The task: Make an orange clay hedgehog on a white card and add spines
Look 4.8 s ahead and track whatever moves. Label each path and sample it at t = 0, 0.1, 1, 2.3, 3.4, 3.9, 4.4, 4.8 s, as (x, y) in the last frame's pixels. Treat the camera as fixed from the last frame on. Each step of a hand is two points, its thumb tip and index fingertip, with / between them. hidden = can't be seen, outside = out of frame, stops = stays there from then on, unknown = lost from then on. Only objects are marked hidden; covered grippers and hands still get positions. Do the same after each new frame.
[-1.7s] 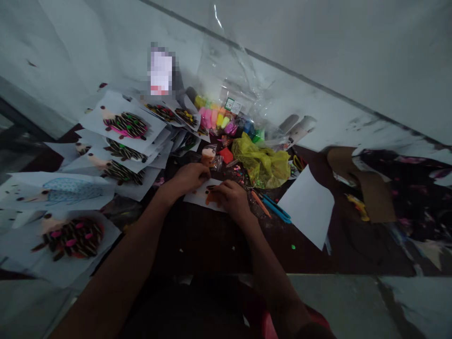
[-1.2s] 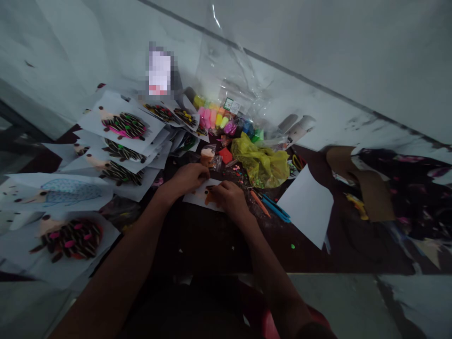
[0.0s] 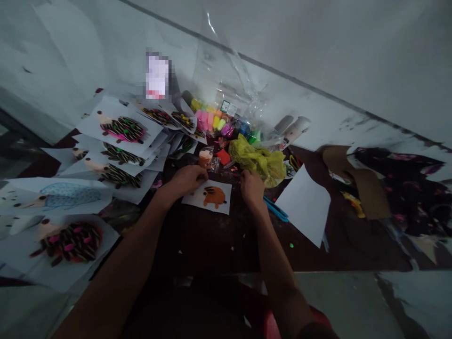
right hand: (244, 177)/(239, 177) (245, 176)/(240, 175) (214, 193)/(208, 192) (244, 183)/(242, 181) (221, 192)/(213, 191) (216, 197)/(208, 195) (211, 196)/(206, 198) (211, 197)/(206, 199)

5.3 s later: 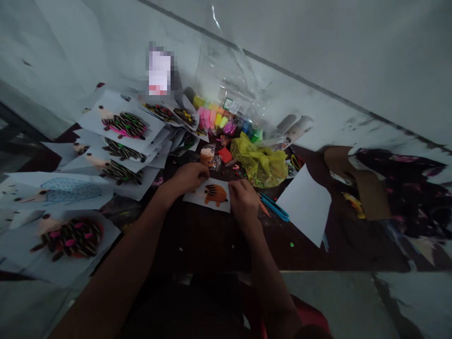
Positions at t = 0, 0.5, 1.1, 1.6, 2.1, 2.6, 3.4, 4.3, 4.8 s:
right hand: (230, 186)/(225, 186) (243, 187)/(238, 185) (216, 197)/(209, 197) (214, 197)/(207, 198) (213, 198)/(207, 198) (250, 182)/(245, 182) (245, 183)/(242, 185) (222, 194)/(221, 196) (226, 199)/(222, 197)

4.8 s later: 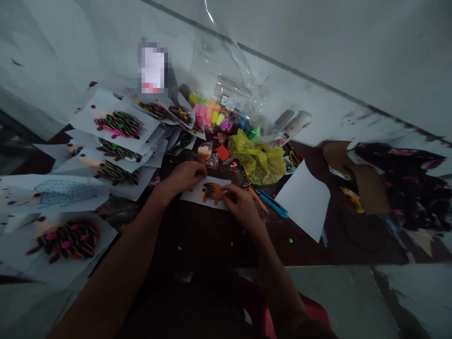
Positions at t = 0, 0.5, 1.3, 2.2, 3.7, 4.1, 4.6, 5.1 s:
right hand: (224, 197)/(220, 194) (214, 196)/(211, 196) (225, 198)/(221, 200) (262, 195)/(256, 195) (243, 182)/(239, 180) (225, 182)/(220, 182) (222, 182)/(216, 182) (219, 182)/(213, 183)

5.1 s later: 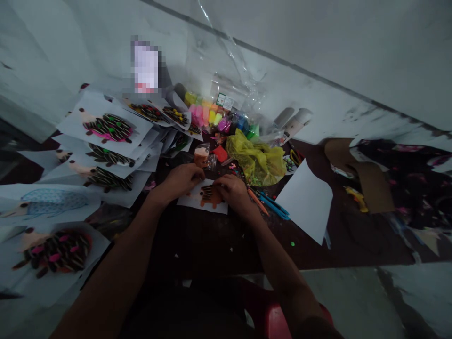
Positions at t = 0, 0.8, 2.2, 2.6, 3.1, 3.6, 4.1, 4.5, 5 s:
right hand: (217, 185)/(211, 185) (215, 184)/(210, 186) (247, 182)/(242, 183) (241, 177)/(237, 176) (227, 184)/(224, 183) (227, 186)/(223, 188) (226, 186)/(221, 187) (227, 187)/(222, 188) (223, 189)/(216, 189)

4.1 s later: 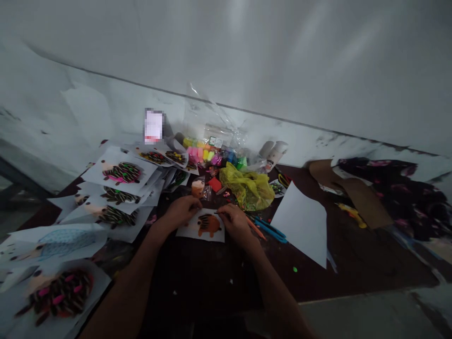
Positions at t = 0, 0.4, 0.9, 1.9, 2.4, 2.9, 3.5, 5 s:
right hand: (221, 213)/(216, 214) (221, 214)/(217, 215) (218, 216)/(212, 217) (212, 214)/(208, 217) (213, 214)/(210, 214) (243, 212)/(239, 212) (235, 207)/(232, 207) (217, 216)/(212, 217)

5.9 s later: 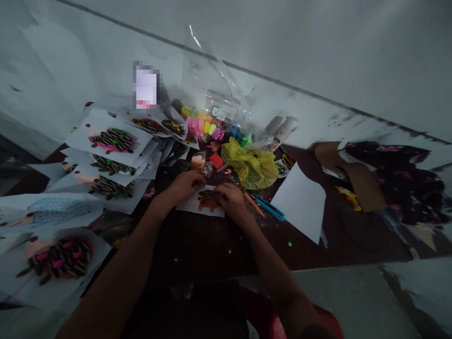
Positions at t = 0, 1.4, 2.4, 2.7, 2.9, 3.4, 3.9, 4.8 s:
right hand: (217, 193)/(210, 193) (217, 192)/(209, 190) (246, 178)/(245, 167) (249, 179)/(249, 169) (244, 180)/(241, 179) (252, 159)/(245, 157) (251, 160)/(247, 162) (223, 180)/(219, 178)

